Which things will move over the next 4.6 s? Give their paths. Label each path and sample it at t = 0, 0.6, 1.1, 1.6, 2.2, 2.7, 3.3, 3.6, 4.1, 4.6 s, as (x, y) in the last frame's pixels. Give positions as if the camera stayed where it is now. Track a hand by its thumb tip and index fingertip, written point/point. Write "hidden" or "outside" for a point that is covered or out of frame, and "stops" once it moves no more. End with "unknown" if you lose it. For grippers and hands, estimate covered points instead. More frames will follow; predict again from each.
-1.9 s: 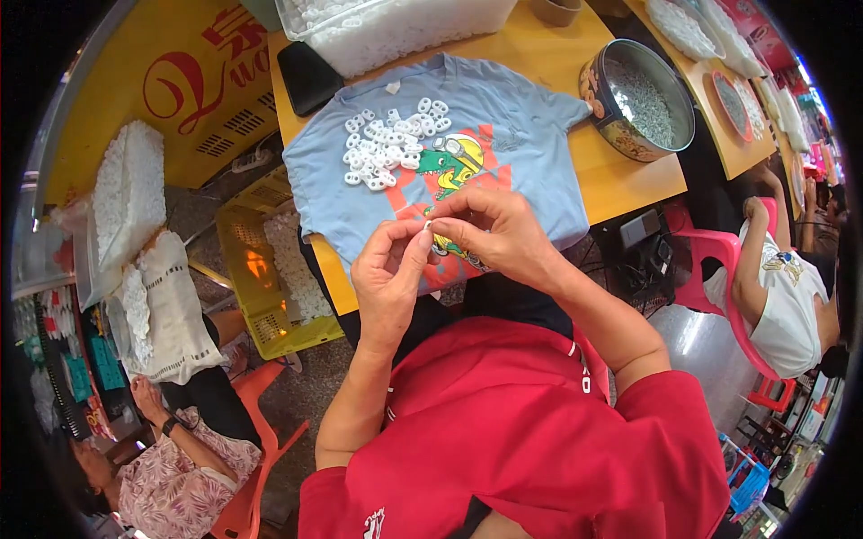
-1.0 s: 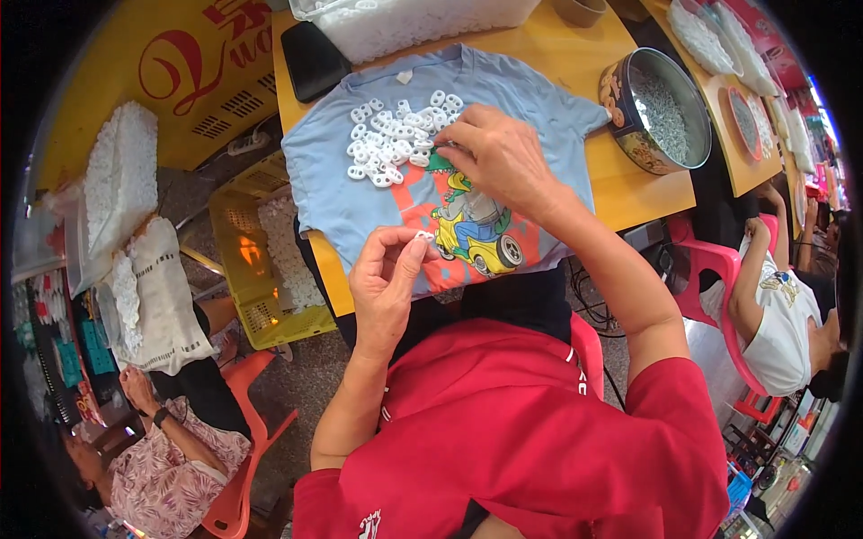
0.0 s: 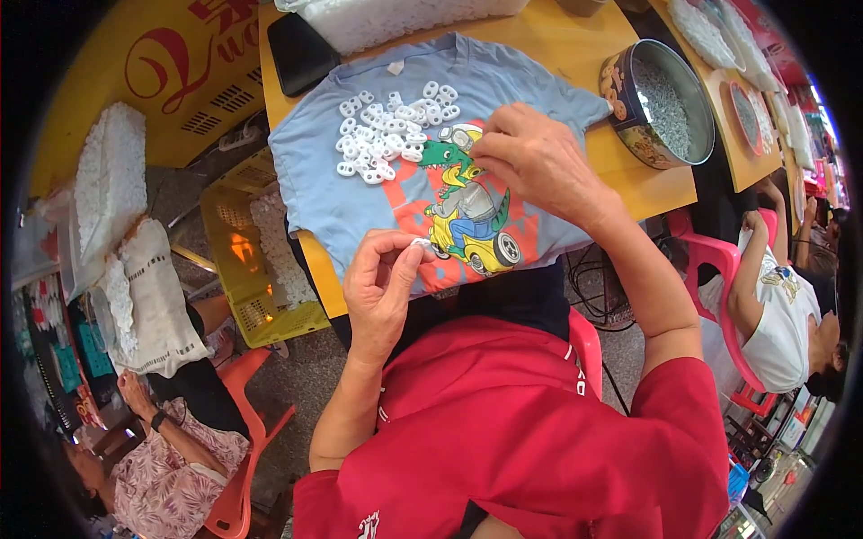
left hand: (417, 251)/(416, 243) (417, 252)/(416, 243) (416, 249)/(417, 241) (410, 241)/(411, 233) (427, 248)/(426, 236) (427, 249)/(428, 237) (431, 254)/(426, 245) (426, 249)/(421, 242) (409, 236)/(408, 227) (417, 251)/(420, 246)
right hand: (490, 161)/(490, 152) (485, 164)/(490, 155) (493, 170)/(500, 157) (483, 167)/(478, 155) (456, 222)/(443, 223) (452, 224)/(444, 228) (449, 232)/(442, 228) (442, 234)/(436, 227) (446, 213)/(424, 203) (445, 242)/(447, 234)

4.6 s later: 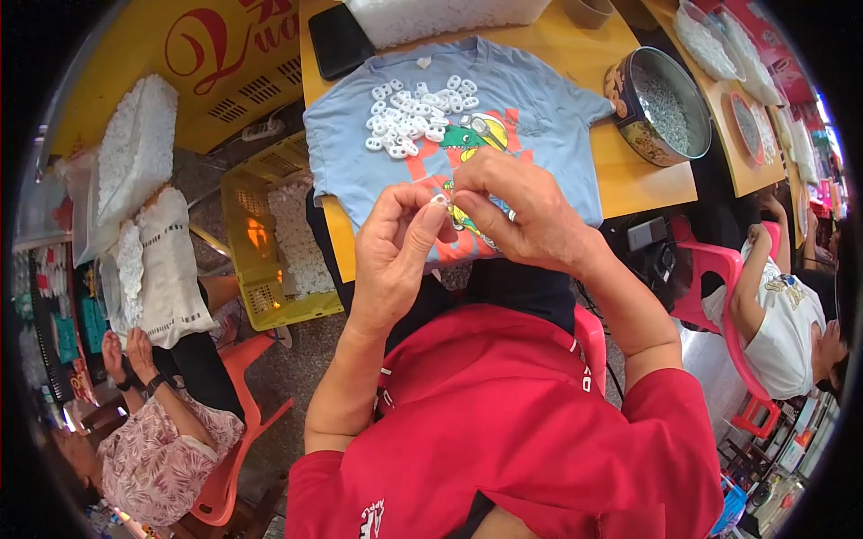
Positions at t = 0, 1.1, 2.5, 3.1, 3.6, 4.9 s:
white plastic cord lock body: (440, 201) (448, 210) (448, 229) (448, 226) (417, 212) (400, 211)
left hand: (437, 206)/(440, 206) (445, 219)/(453, 229) (433, 228)/(440, 242) (441, 231)/(449, 240) (410, 212)/(420, 228) (389, 209)/(413, 206)
right hand: (463, 201)/(465, 193) (461, 225)/(463, 217) (468, 229)/(475, 224) (460, 231)/(466, 227) (435, 214)/(437, 213) (448, 186)/(434, 170)

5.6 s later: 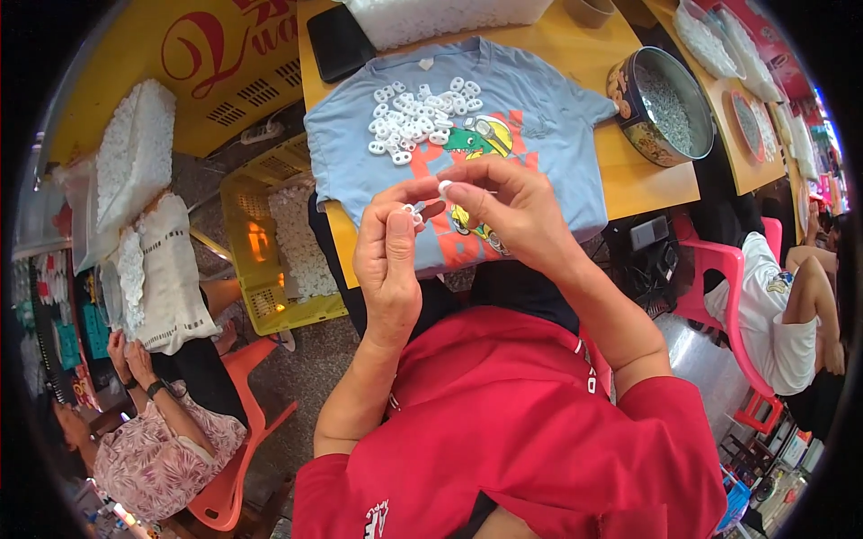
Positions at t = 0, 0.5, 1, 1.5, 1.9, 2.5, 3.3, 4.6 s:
white plastic cord lock body: (411, 213) (425, 215) (426, 213) (427, 209) (420, 212) (409, 226) (403, 233) hidden
white plastic cord lock plunger: (445, 189) (442, 197) (439, 200) (433, 200) (425, 204) (413, 217) (406, 229) hidden
left hand: (397, 212)/(421, 213) (413, 213)/(428, 219) (414, 213)/(427, 219) (415, 211)/(425, 223) (412, 216)/(421, 231) (399, 248)/(404, 207) (393, 249)/(440, 192) (401, 209)/(416, 184)
right hand: (454, 191)/(447, 177) (454, 195)/(442, 187) (451, 199)/(437, 187) (446, 209)/(434, 191) (438, 216)/(426, 198) (428, 221)/(406, 209) (420, 236)/(397, 218) (460, 134)/(455, 126)

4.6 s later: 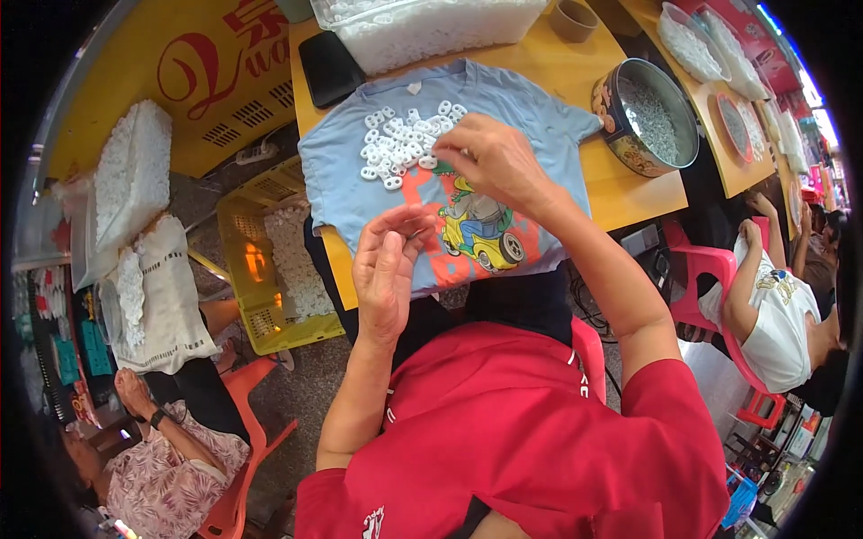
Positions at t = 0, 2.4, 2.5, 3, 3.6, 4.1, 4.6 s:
left hand: (393, 233)/(407, 209) (436, 234)/(437, 229) stops
right hand: (448, 157)/(444, 149) (506, 185)/(504, 176) (527, 157)/(528, 149) (507, 151)/(514, 144) (500, 146)/(505, 139) (513, 133)/(517, 129) (528, 116)/(518, 110)

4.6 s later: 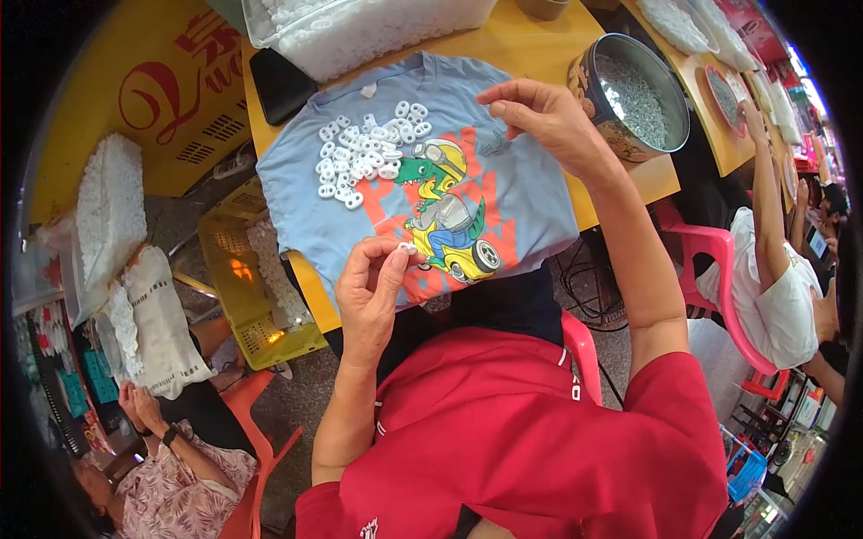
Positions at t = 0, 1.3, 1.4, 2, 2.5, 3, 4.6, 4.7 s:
white plastic cord lock body: (407, 248) (412, 251) (413, 251) (413, 255) (383, 249) (386, 247) (294, 256) (294, 256)
left hand: (400, 254)/(403, 247) (406, 259)/(406, 250) (406, 260)/(406, 252) (407, 262)/(406, 254) (381, 260)/(384, 248) (382, 258)/(386, 249) (289, 267)/(288, 257) (289, 269)/(288, 257)
right hand: (493, 109)/(484, 103) (425, 240)/(409, 228) (425, 243)/(408, 231) (426, 248)/(405, 235) (407, 254)/(398, 241) (409, 247)/(396, 239) (454, 188)/(454, 178) (459, 184)/(460, 174)

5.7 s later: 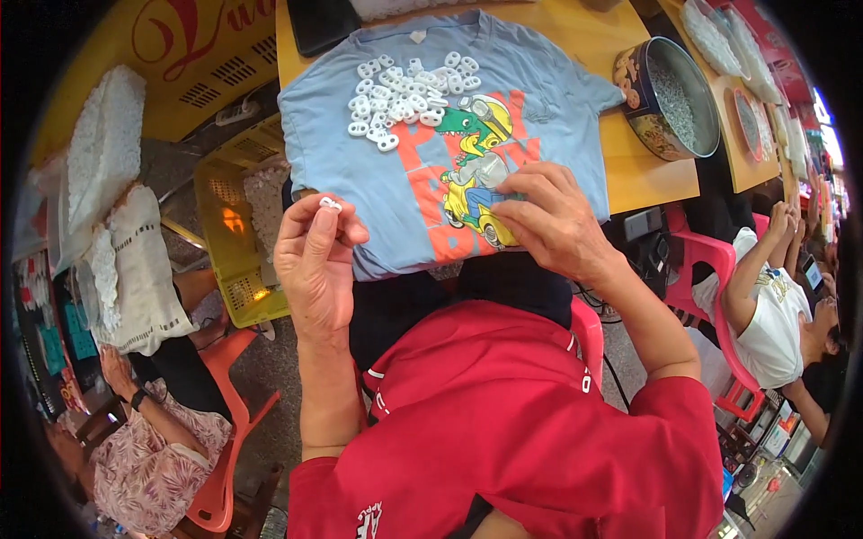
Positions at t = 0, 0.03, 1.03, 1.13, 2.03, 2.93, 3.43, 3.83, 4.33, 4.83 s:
white plastic cord lock body: (330, 205) (330, 205) (345, 218) (344, 218) (387, 200) (446, 181) (457, 186) stops
left hand: (323, 212)/(324, 197) (323, 212)/(324, 197) (337, 222)/(338, 208) (338, 221)/(337, 209) (381, 207)/(381, 194) (439, 189)/(440, 177) (457, 197)/(450, 183) (457, 202)/(450, 188) (456, 202)/(449, 193) (458, 203)/(450, 196)
right hand: (513, 221)/(507, 205) (515, 222)/(510, 206) (564, 130)/(566, 118) (556, 115)/(557, 105) (512, 104)/(523, 100) (488, 172)/(477, 168) (483, 184)/(476, 176) stops

